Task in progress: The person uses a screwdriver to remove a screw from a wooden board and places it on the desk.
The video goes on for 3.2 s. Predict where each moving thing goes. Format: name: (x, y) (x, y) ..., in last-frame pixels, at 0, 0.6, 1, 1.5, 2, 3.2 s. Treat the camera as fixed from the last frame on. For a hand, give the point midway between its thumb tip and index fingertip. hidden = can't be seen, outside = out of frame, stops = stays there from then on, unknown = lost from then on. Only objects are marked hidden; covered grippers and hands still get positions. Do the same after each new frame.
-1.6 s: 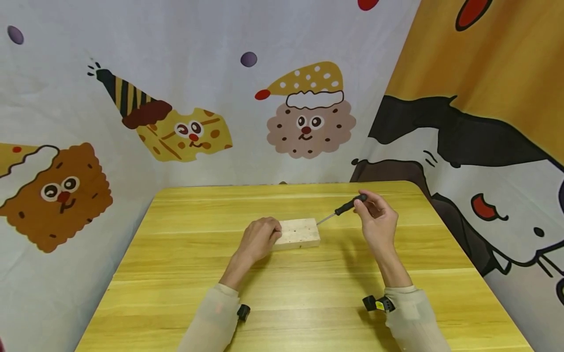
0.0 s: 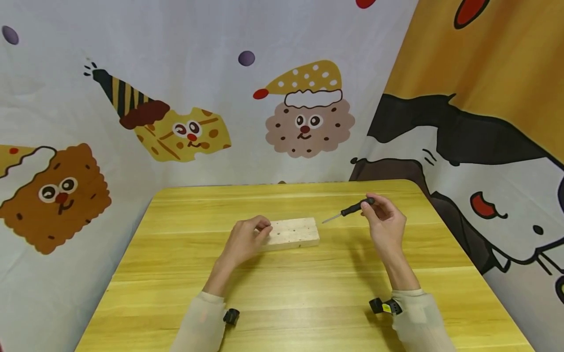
small metal screw: (271, 229) (257, 229) (249, 228) (242, 232) (237, 236) hidden
left hand: (273, 229) (258, 228) (249, 229) (242, 233) (237, 239) (235, 241)
right hand: (367, 200) (369, 202) (367, 203) (365, 206) (360, 207) (353, 216)

